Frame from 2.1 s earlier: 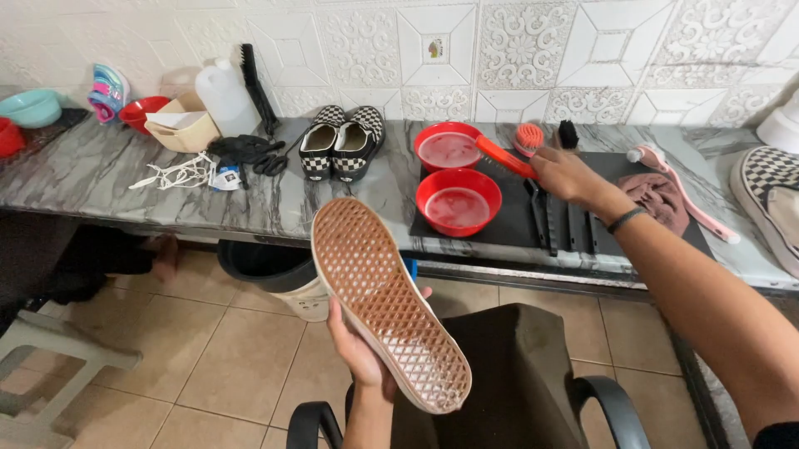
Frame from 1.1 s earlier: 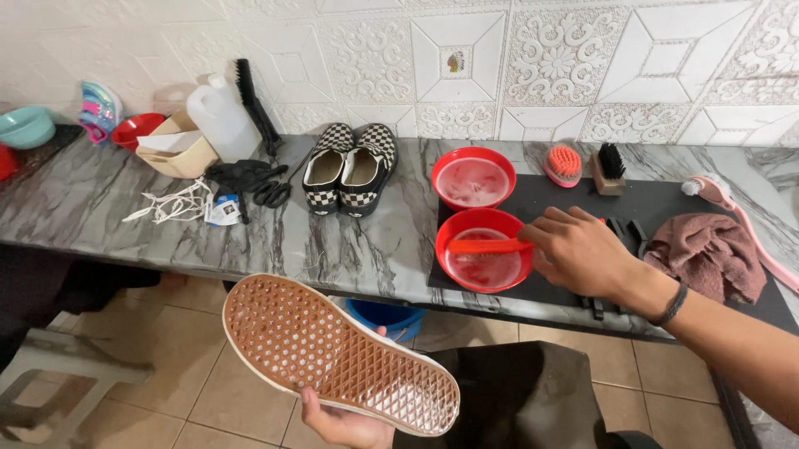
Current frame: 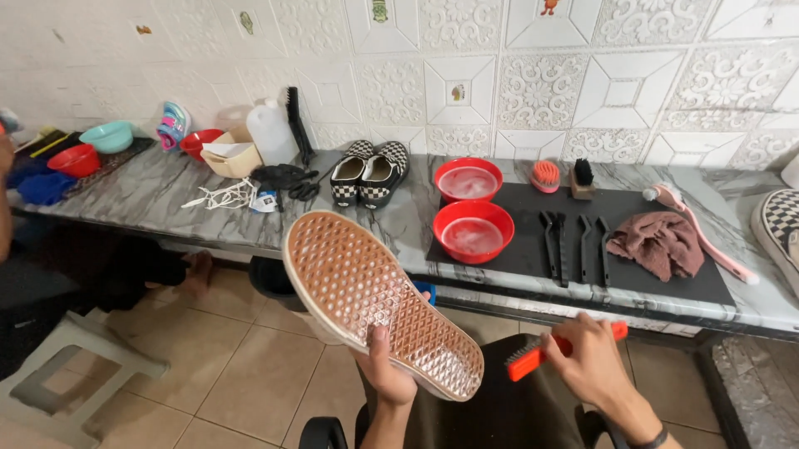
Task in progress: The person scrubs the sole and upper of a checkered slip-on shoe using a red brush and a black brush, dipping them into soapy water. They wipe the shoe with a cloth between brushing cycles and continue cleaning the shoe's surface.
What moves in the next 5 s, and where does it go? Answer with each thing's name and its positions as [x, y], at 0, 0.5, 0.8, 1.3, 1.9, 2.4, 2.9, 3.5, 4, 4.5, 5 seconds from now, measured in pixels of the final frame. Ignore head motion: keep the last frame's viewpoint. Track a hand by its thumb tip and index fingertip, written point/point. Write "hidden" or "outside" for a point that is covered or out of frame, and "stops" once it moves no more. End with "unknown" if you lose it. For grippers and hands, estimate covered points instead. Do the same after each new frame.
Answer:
checkered slip-on shoe with brown waffle sole: [381, 306] [451, 321] [459, 315] [438, 298] [431, 302] [425, 302] [403, 295] [392, 299] [395, 298] [402, 303] [406, 309]
red long-handled brush: [562, 348] [512, 300] [517, 328] [516, 308] [518, 303] [528, 284] [519, 306] [524, 311] [515, 339] [537, 307] [535, 310]
left hand: [383, 330]/[354, 284] [455, 286]/[444, 278] [477, 268]/[455, 265] [444, 266]/[425, 260] [427, 271]/[420, 261] [415, 267]/[406, 267] [397, 277]/[390, 268] [383, 301]/[361, 281] [385, 299]/[368, 283] [380, 311]/[371, 290] [368, 315]/[369, 289]
right hand: [544, 335]/[559, 360] [480, 319]/[503, 312] [484, 339]/[507, 333] [476, 321]/[507, 318] [481, 314]/[512, 309] [492, 288]/[523, 289] [485, 308]/[516, 312] [493, 309]/[520, 314] [479, 339]/[509, 344] [499, 295]/[531, 308] [511, 293]/[528, 313]

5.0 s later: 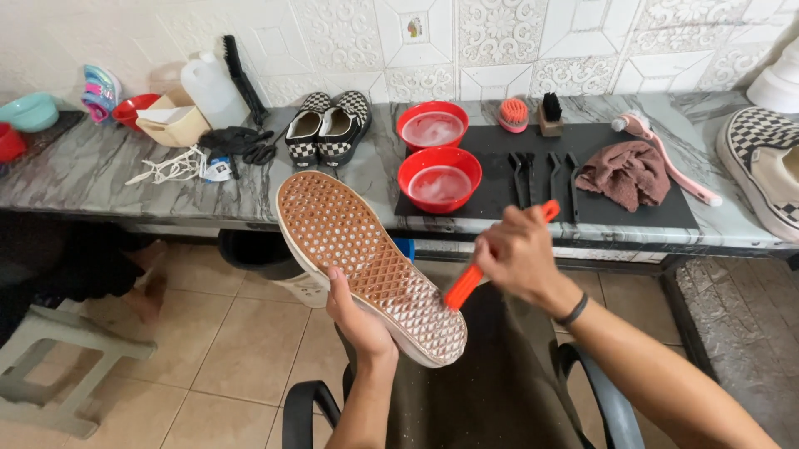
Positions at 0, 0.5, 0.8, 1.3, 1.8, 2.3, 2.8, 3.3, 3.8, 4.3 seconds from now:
checkered slip-on shoe with brown waffle sole: [368, 268] [371, 273] [358, 299] [345, 290] [365, 266] [375, 250] [387, 254] [425, 292] stops
red long-handled brush: [501, 254] [512, 257] [536, 224] [502, 175] stops
dusty pink cloth: [624, 173] [624, 173] [624, 173] [624, 173] [658, 144] [435, 336] [427, 319] [447, 215] [427, 244] [422, 270]
left hand: [325, 279]/[329, 251] [315, 295]/[331, 260] [311, 298]/[340, 266] [309, 291]/[332, 268] [332, 265]/[344, 241] [363, 283]/[365, 246] [345, 312]/[378, 249] [380, 310]/[416, 270] [386, 310]/[418, 274] [394, 292]/[426, 288]
right hand: [477, 240]/[496, 258] [489, 236]/[509, 259] [521, 202]/[540, 239] [585, 154]/[601, 143] [684, 154]/[690, 146] [463, 376]/[441, 367] [442, 361]/[423, 332] [488, 230]/[486, 184] [434, 264]/[421, 225] [439, 300]/[417, 276]

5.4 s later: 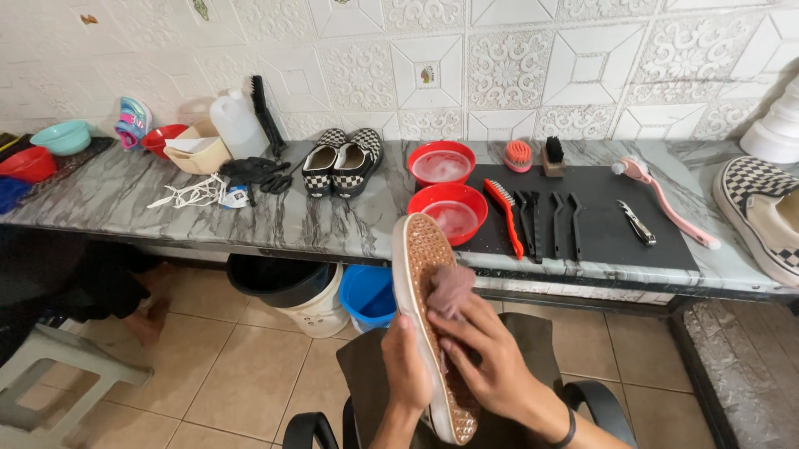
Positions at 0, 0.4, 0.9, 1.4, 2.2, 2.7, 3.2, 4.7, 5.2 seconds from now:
checkered slip-on shoe with brown waffle sole: [431, 327] [441, 329] [411, 321] [375, 319] [352, 231] [350, 248] [317, 276] [357, 272] [362, 281]
red long-handled brush: [507, 213] [507, 213] [507, 213] [507, 213] [496, 142] [445, 129] [457, 177] [462, 191] [462, 194]
dusty pink cloth: [451, 292] [518, 313] [484, 335] [616, 207] [633, 211] stops
left hand: [404, 321]/[433, 301] [396, 322]/[439, 305] [368, 322]/[395, 295] [367, 323]/[359, 300] [330, 230]/[336, 216] [312, 251]/[322, 250] [278, 330]/[328, 303] [313, 271]/[370, 261] [317, 268]/[365, 255]
right hand: [446, 342]/[431, 314] [533, 310]/[530, 270] [511, 332]/[501, 312] [587, 204]/[593, 195] [532, 174]/[538, 183] [482, 163]/[491, 161] [493, 209]/[498, 204] [482, 209]/[485, 207] [485, 215]/[481, 198]

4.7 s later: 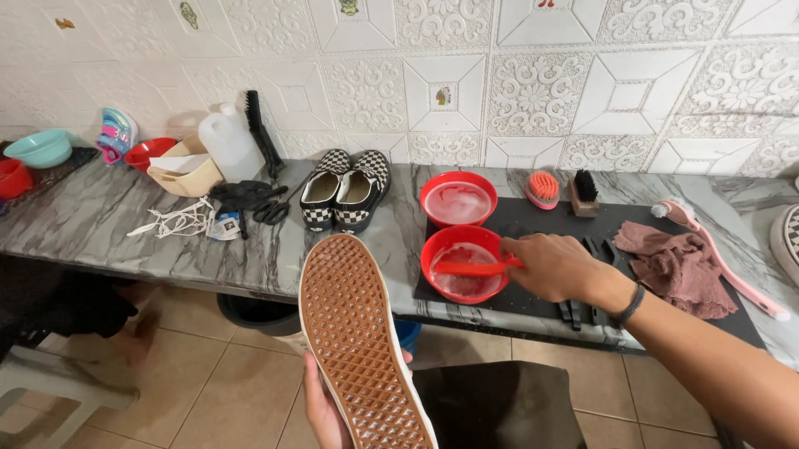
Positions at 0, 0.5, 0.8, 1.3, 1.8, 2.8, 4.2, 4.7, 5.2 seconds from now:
checkered slip-on shoe with brown waffle sole: [360, 349] [365, 362] [380, 368] [443, 415] [486, 420] [456, 393] [447, 378] [444, 364] [355, 377]
red long-handled brush: [491, 267] [490, 266] [508, 274] [591, 356] [530, 412] [502, 374] [500, 405] [516, 382] [612, 344]
left hand: [307, 351]/[374, 332] [311, 349]/[369, 326] [326, 354]/[384, 327] [397, 393]/[427, 345] [467, 378]/[494, 348] [450, 360]/[456, 344] [423, 344]/[445, 312] [419, 341]/[419, 305] [303, 412]/[325, 346]
right hand: [505, 265]/[508, 260] [508, 273]/[503, 250] [535, 286]/[524, 269] [587, 331]/[600, 347] [481, 404]/[511, 395] [462, 379]/[487, 364] [458, 411]/[482, 400] [475, 383]/[507, 373] [630, 376]/[609, 377]

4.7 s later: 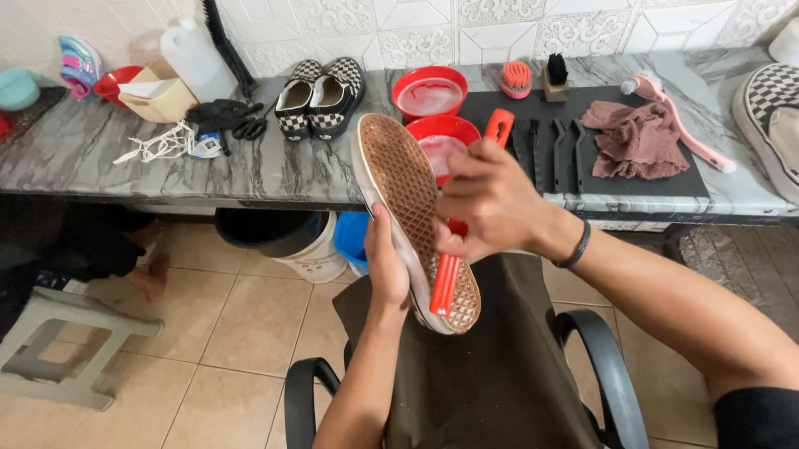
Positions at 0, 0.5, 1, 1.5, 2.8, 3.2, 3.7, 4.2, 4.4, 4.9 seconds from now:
checkered slip-on shoe with brown waffle sole: [412, 224] [334, 242] [339, 243] [342, 210] [348, 232] [371, 230] [375, 247] [411, 256] [428, 271] [447, 295]
red long-handled brush: [466, 213] [570, 206] [506, 150] stops
dusty pink cloth: [634, 140] [634, 140] [634, 140] [645, 137] [458, 289] [433, 288] [495, 249] [446, 232] [434, 227] [462, 207]
left hand: [386, 200]/[389, 179] [288, 264]/[306, 221] [300, 256]/[317, 222] [333, 212]/[309, 203] [358, 240]/[344, 218] [372, 264]/[364, 223] [357, 280]/[349, 228] [400, 271]/[408, 230] [403, 269]/[405, 232] [413, 288]/[441, 268]
right hand: [434, 225]/[464, 219] [586, 235]/[569, 240] [521, 145]/[529, 119] [697, 127]/[683, 113] [471, 313]/[464, 313] [443, 316]/[422, 272] [502, 275]/[516, 226] [452, 276]/[448, 230] [455, 246]/[440, 215] [502, 236]/[485, 205]

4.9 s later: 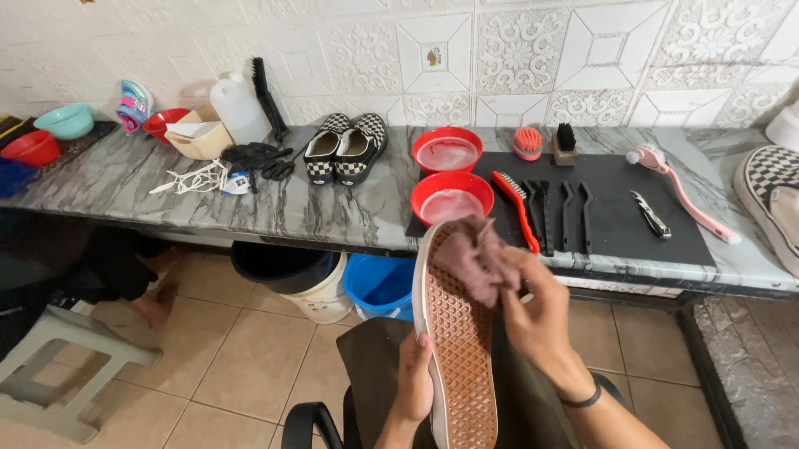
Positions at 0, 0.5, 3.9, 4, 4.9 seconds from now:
checkered slip-on shoe with brown waffle sole: [457, 343] [461, 355] hidden hidden [405, 340]
dusty pink cloth: [474, 257] [508, 263] [634, 196] stops
left hand: [424, 333]/[452, 315] [441, 379]/[452, 324] unknown
right hand: [513, 287]/[498, 257] [520, 253]/[514, 242] [590, 327]/[590, 318] [587, 328]/[586, 318] [570, 339]/[557, 327]

